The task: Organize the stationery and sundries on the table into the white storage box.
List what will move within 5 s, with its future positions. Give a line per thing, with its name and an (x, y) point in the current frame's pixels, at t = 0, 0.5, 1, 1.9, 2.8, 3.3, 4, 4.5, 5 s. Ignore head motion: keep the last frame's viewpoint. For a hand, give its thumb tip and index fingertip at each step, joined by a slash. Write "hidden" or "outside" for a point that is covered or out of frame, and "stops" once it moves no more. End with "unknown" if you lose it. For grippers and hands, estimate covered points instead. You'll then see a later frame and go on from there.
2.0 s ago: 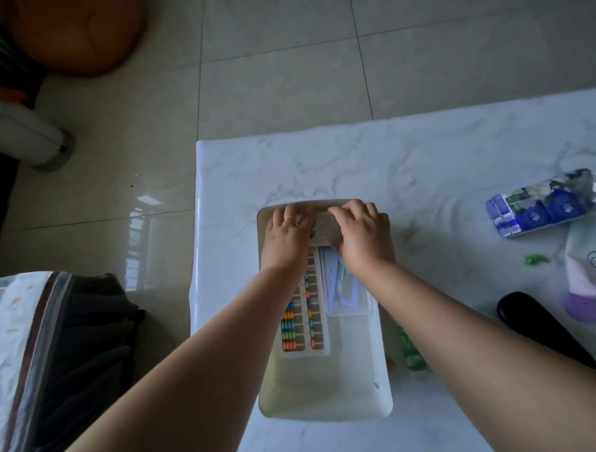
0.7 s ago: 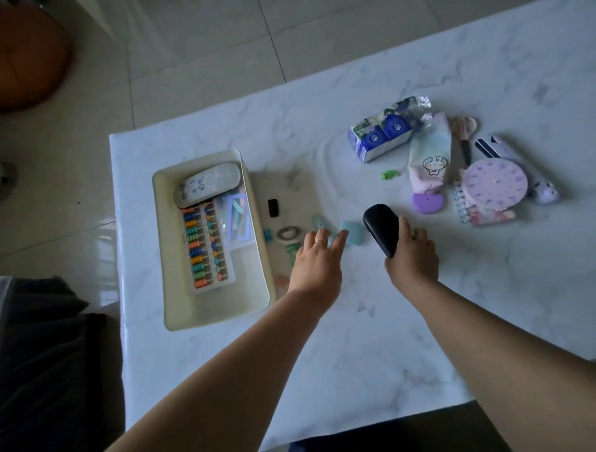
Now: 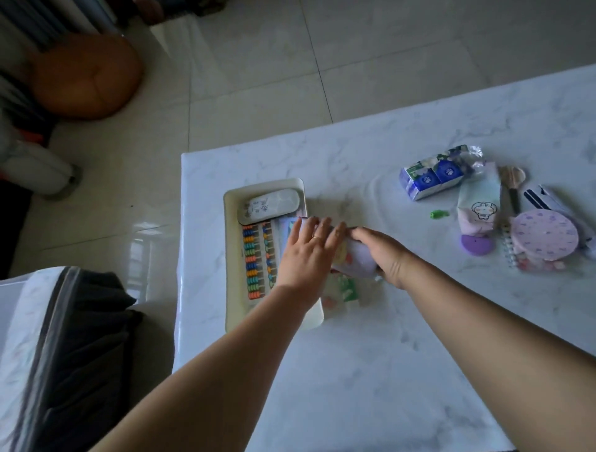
purple and black star glasses case: (343, 252) (275, 231) (267, 227) stops
teal square eraser: (397, 264) (397, 264) (397, 264) (391, 260) (323, 270) (287, 276) stops
light blue utility knife: (378, 255) (378, 255) (378, 255) (378, 255) (371, 256) (367, 257) (325, 238) (296, 256) (269, 272)
thin white stick: hidden hidden hidden hidden (388, 261) (395, 260) (354, 256) (336, 233) hidden
clear tape roll: (333, 250) (333, 250) (333, 250) (333, 250) (333, 250) (333, 250) (333, 250) (333, 250) (349, 250)
left hand: (325, 260)/(337, 223) (261, 241)/(269, 212) (285, 235)/(275, 208) (351, 285)/(339, 246) (300, 272)/(288, 253) (370, 266)/(357, 265) (335, 247)/(326, 247) (294, 251)/(285, 239) (326, 224)/(323, 220)
right hand: (344, 231)/(334, 241) (291, 237)/(283, 211) (331, 228)/(322, 206) (387, 263)/(394, 250) (342, 250)/(333, 238) (385, 264)/(396, 250) (352, 249)/(360, 238) (337, 238)/(335, 226) (343, 239)/(345, 235)

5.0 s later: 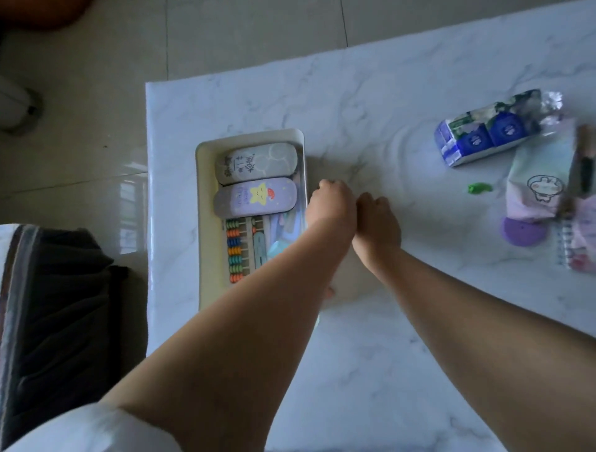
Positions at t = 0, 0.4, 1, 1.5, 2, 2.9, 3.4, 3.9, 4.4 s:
clear tape roll: (365, 229) (379, 230) (258, 290) stops
small blue sharpener: (321, 237) (321, 237) (321, 237) (321, 237) (324, 236) (286, 239) (267, 252) stops
small green trinket: (479, 188) (479, 188) (479, 188) (479, 188) (479, 188) (479, 188) (479, 188) (479, 188) (490, 196)
left hand: (337, 197)/(334, 189) (353, 208)/(353, 191) (266, 272)/(252, 257) (346, 320)/(352, 296) (345, 322)/(315, 288) (293, 282)/(282, 278) (343, 267)/(337, 252) (477, 227)/(477, 193) (476, 207)/(482, 188)
right hand: (357, 216)/(360, 210) (390, 227)/(392, 217) (306, 226)/(306, 213) (338, 247)/(333, 222) (324, 247)/(320, 231) (292, 244)/(290, 218) (393, 237)/(384, 217) (538, 256)/(521, 231) (513, 250)/(528, 221)

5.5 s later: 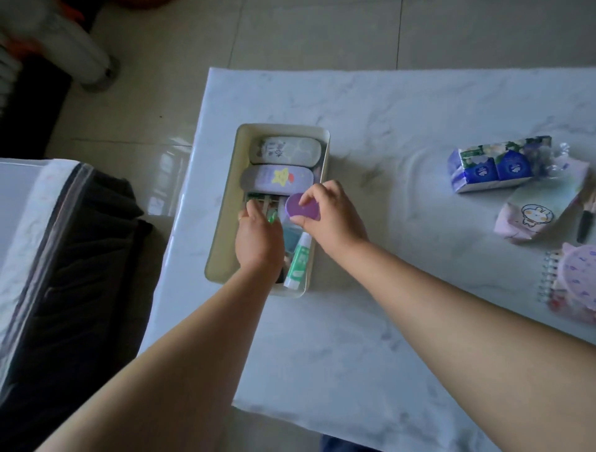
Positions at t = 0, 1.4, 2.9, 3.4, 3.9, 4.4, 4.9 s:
white storage box: (270, 209) (413, 234) (403, 233) stops
round purple case: (302, 207) (419, 225) hidden hidden hidden hidden hidden
blue tissue pack: (505, 165) (505, 165) (407, 225) (409, 239) stops
pastel cartoon pencil pouch: (542, 200) (542, 200) (542, 200) (542, 200) (531, 195) (512, 188) (411, 271)
left hand: (270, 219)/(260, 211) (483, 175)/(474, 161) (395, 242)/(398, 200) (405, 244)/(410, 196) (523, 219)/(511, 183) (528, 218)/(501, 198) (401, 274)/(379, 236)
right hand: (295, 219)/(305, 206) (499, 204)/(497, 188) (405, 245)/(410, 197) (415, 240)/(416, 198) (557, 216)/(579, 198) (561, 207)/(551, 185) (443, 259)/(413, 239)

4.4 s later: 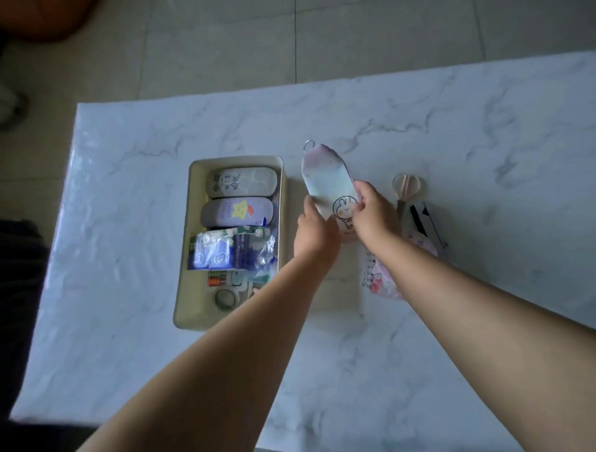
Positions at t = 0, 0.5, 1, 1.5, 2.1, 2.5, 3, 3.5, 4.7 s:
pastel cartoon pencil pouch: (332, 189) (234, 281) (244, 297) (233, 308) (231, 308) (234, 304) (235, 310) stops
purple toy clock: (421, 246) (421, 246) (421, 246) (421, 246) (421, 246) (396, 252) (386, 263) (300, 220) (238, 198)
left hand: (328, 217)/(315, 200) (213, 286)/(188, 254) (241, 296)/(208, 272) (254, 288)/(238, 290) (262, 281)/(242, 289) (272, 280)/(259, 295) (274, 280)/(261, 295) (222, 259)/(225, 270) (392, 220)/(381, 214)
right hand: (359, 203)/(354, 184) (246, 267)/(222, 252) (242, 285)/(223, 274) (270, 283)/(266, 278) (368, 254)/(351, 249) (386, 255)/(399, 225) (370, 244)/(375, 235) (312, 192)/(312, 200) (425, 228)/(430, 209)

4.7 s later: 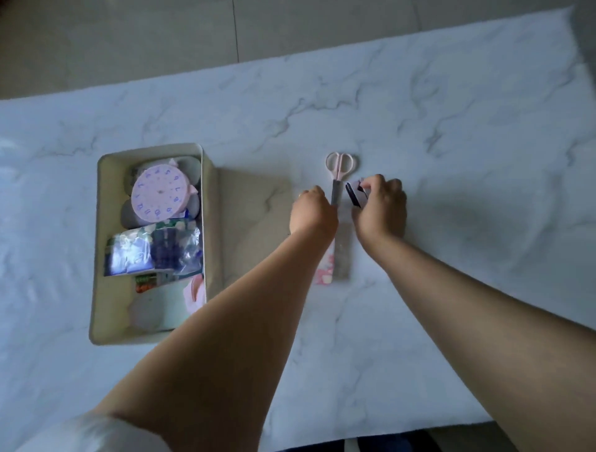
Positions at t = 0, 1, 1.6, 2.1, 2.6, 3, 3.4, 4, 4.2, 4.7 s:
white storage box: (154, 242) (154, 242) (154, 242) (154, 242) (154, 242) (154, 242) (154, 242) (154, 242) (154, 242) (166, 237)
pink scissors: (338, 173) (268, 163) (139, 224) (125, 232) (130, 234) stops
lilac hair straightener: (359, 196) (294, 204) (182, 242) (188, 238) (188, 238) (188, 238) (188, 238) (186, 220) (189, 227) (244, 188)
small pink spiral notebook: (325, 266) (325, 266) (325, 266) (325, 266) (308, 246) (313, 244) (247, 212) (189, 264) (189, 266) (61, 156)
left hand: (330, 201)/(320, 196) (261, 201)/(267, 209) (131, 266)/(131, 275) (154, 252)/(141, 249) (286, 273)/(273, 252) (307, 278)/(299, 273) (205, 272)/(209, 268) (138, 325)/(123, 318) (158, 311)/(137, 293) (166, 293)/(152, 281)
right hand: (363, 207)/(366, 187) (287, 184)/(302, 177) (169, 223)/(197, 204) (191, 221)/(215, 204) (318, 252)/(332, 238) (316, 261)/(332, 253) (245, 246)/(258, 228) (158, 286)/(142, 266) (168, 291)/(152, 275) (218, 256)/(230, 257)

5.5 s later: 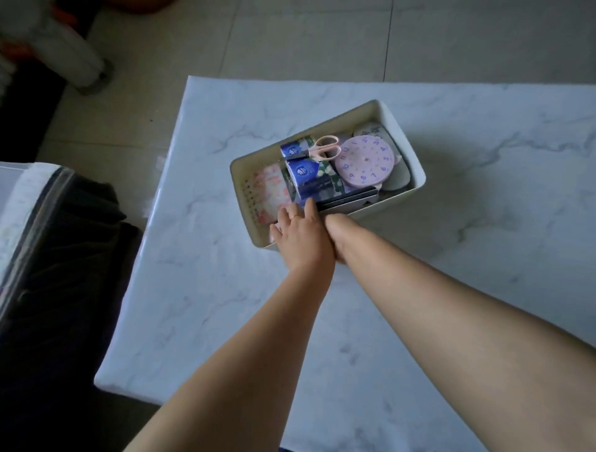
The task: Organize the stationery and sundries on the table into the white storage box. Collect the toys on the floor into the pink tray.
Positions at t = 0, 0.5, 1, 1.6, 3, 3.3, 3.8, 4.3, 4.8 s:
white storage box: (328, 173) (280, 134) (269, 126) (248, 110) hidden hidden hidden hidden hidden
left hand: (308, 225)/(308, 199) (242, 179)/(251, 147) (231, 166)/(241, 136) (197, 141)/(217, 117) outside outside outside outside outside
right hand: (308, 218)/(297, 219) (241, 166)/(232, 171) (296, 165)/(290, 166) (293, 149)/(304, 155) outside outside outside outside outside

